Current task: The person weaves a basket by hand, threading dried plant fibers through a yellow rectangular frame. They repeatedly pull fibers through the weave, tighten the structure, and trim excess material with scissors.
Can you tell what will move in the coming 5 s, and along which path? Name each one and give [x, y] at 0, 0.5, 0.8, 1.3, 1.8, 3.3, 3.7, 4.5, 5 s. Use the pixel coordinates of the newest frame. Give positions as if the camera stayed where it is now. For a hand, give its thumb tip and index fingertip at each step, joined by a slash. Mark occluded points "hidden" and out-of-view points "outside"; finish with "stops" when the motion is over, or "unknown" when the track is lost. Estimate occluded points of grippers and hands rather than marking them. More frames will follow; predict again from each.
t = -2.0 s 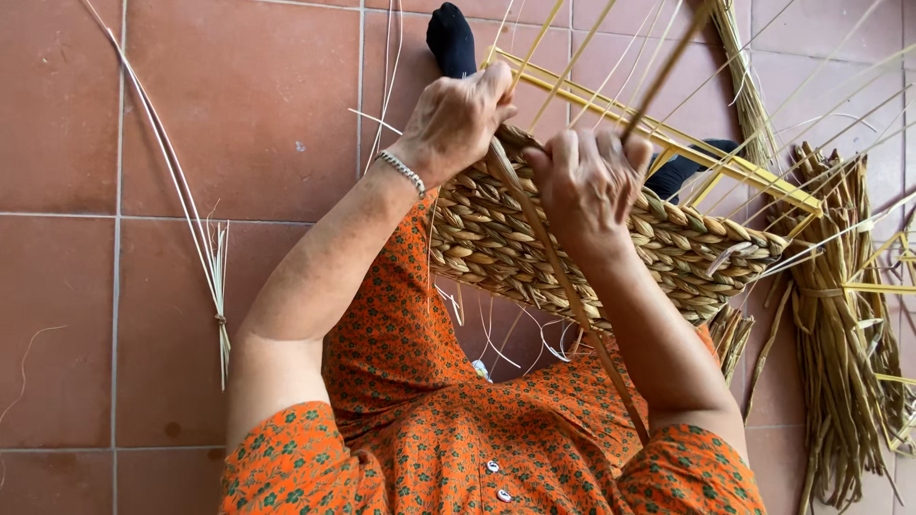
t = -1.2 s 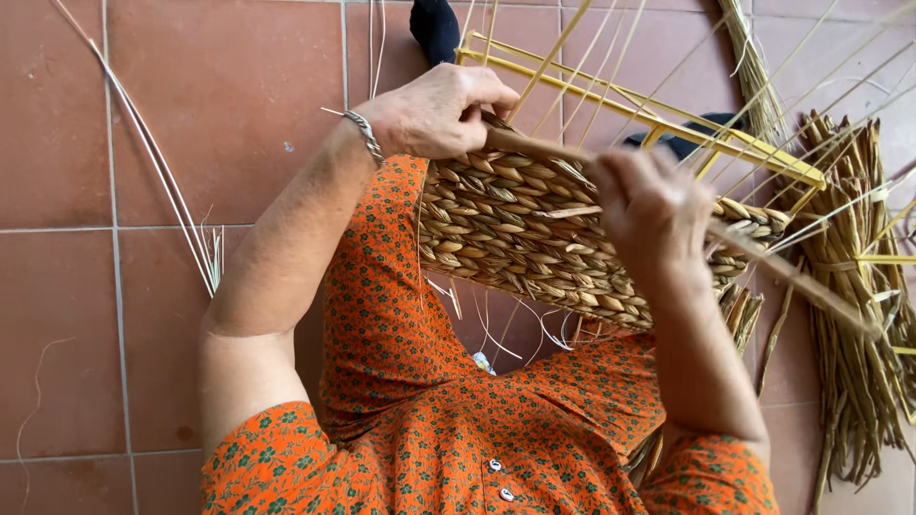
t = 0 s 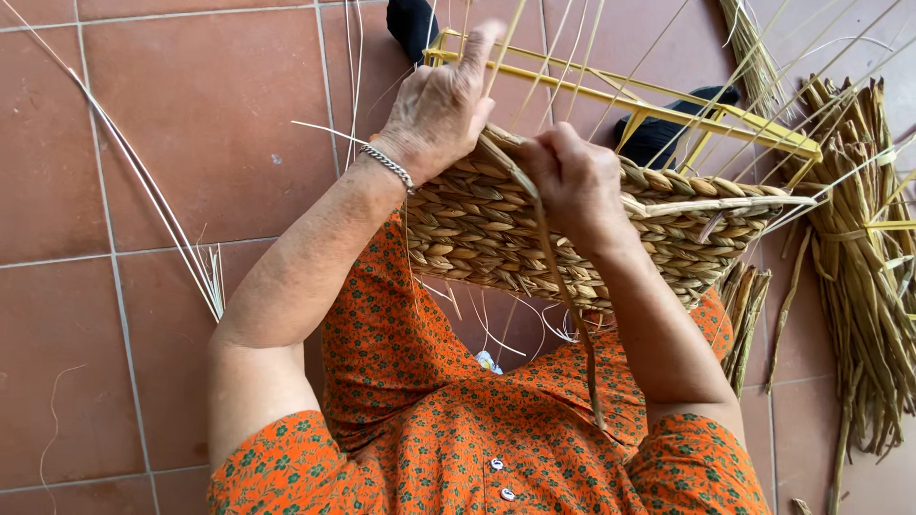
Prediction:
dried plant fiber strand: [673, 207] [714, 209] [673, 203] [405, 164] [728, 214] [724, 208] [725, 277] [643, 262] [460, 289]
left hand: [483, 99]/[485, 53] [494, 136]/[524, 122] [524, 159]/[506, 131] [503, 133]/[498, 133] [523, 101]/[533, 84] [532, 132]/[523, 128] [543, 109]/[555, 96] [575, 144]/[563, 145] [546, 175]/[538, 171]
right hand: [521, 143]/[539, 147] [585, 140]/[595, 133] [592, 127]/[607, 130] [538, 131]/[575, 131] [570, 188]/[576, 158] [561, 160]/[599, 174] [588, 196]/[602, 180] [640, 164]/[650, 166] [573, 147]/[611, 152]

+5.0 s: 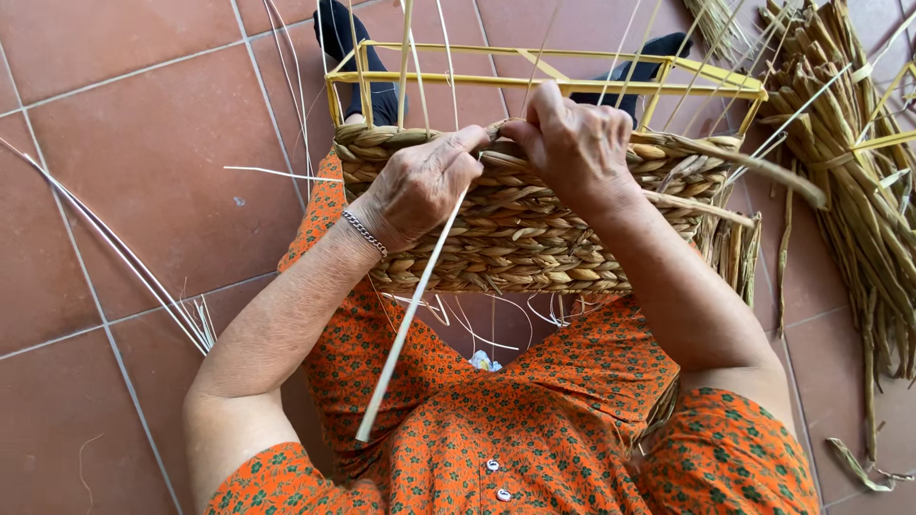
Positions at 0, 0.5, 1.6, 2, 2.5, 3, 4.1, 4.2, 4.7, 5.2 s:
woven basket on yellow frame: [530, 186] [527, 185] [531, 191] [530, 183] [522, 182] [521, 178] [519, 176] [513, 175] [513, 165] [517, 167]
dried plant fiber strand: [418, 293] [677, 188] [696, 146] [695, 177] [662, 181] [661, 174] hidden hidden [590, 174] [570, 152]
left hand: [477, 164]/[467, 161] [485, 114]/[483, 80] [520, 141]/[511, 138] [516, 112]/[508, 95] [518, 134]/[527, 126] [519, 104]/[517, 83] [509, 150]/[517, 141] [512, 151]/[515, 141] [341, 126]/[316, 103] [353, 108]/[327, 93]
right hand: [504, 128]/[541, 124] [535, 182]/[552, 161] [558, 138]/[587, 133] [560, 143]/[591, 144] [585, 175]/[597, 149] [572, 121]/[564, 101] [541, 112]/[534, 108] [552, 109]/[545, 105] [570, 101]/[564, 98] [600, 128]/[606, 120]

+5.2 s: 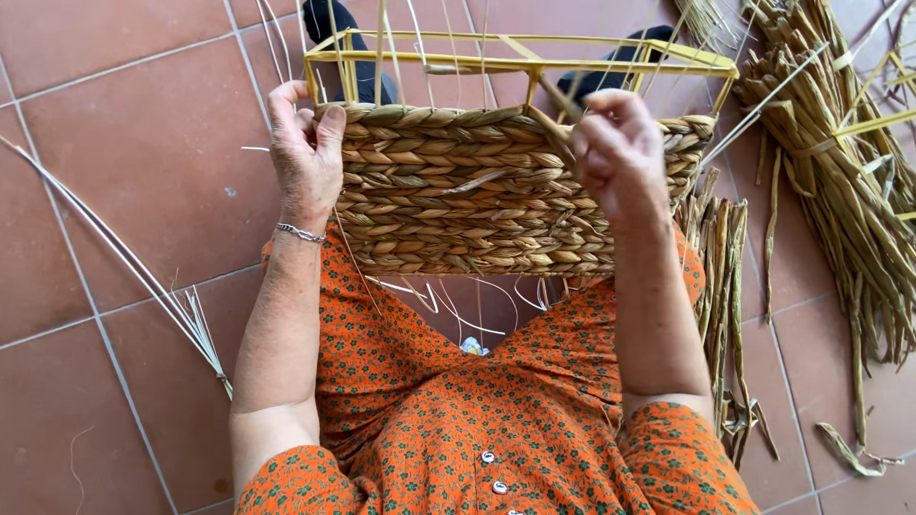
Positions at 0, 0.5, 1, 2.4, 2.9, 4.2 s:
dried plant fiber strand: [561, 143] [576, 163] [600, 167] [511, 250] [607, 162] [644, 149]
long golden fiber strand: hidden hidden hidden [698, 230] [703, 234] [617, 278]
left hand: [340, 104]/[314, 88] [335, 107]/[324, 109] [508, 162]/[523, 139] [498, 159]/[511, 146] [509, 123]/[522, 111] [537, 112]/[541, 97]
right hand: [590, 118]/[596, 110] [719, 146]/[677, 145] [801, 223]/[790, 216] [549, 141]/[556, 127] [592, 121]/[579, 117] [569, 126]/[597, 126]

